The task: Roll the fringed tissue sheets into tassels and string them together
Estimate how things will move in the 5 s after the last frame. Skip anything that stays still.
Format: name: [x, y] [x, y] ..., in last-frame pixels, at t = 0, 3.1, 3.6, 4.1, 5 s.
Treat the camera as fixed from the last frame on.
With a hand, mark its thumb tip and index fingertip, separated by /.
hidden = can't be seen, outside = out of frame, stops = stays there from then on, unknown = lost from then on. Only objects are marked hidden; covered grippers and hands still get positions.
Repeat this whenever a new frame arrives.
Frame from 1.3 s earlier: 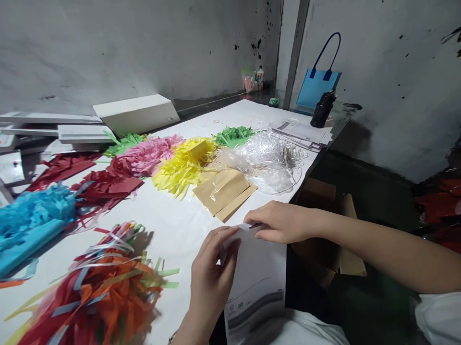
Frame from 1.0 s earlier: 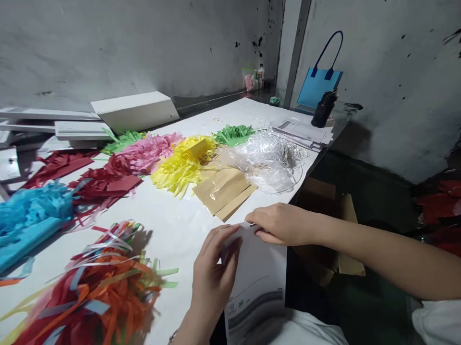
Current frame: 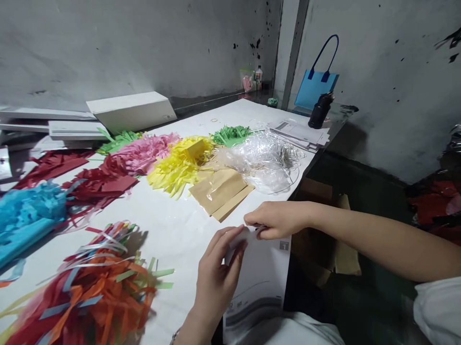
white printed paper sheet: [257, 283] [230, 209] hidden hidden hidden
right hand: [260, 237]/[261, 234] [236, 212]/[232, 209] [234, 206]/[233, 211] [237, 201]/[233, 209] [239, 202]/[232, 207]

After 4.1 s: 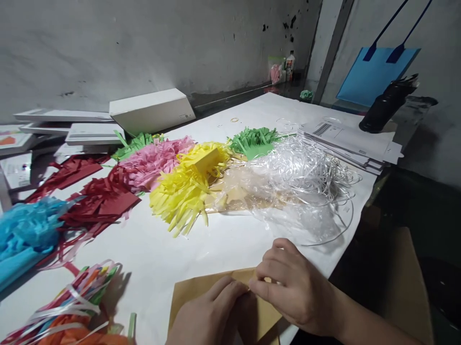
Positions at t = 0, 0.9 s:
right hand: [261, 282]/[252, 290] [265, 291]/[251, 286]

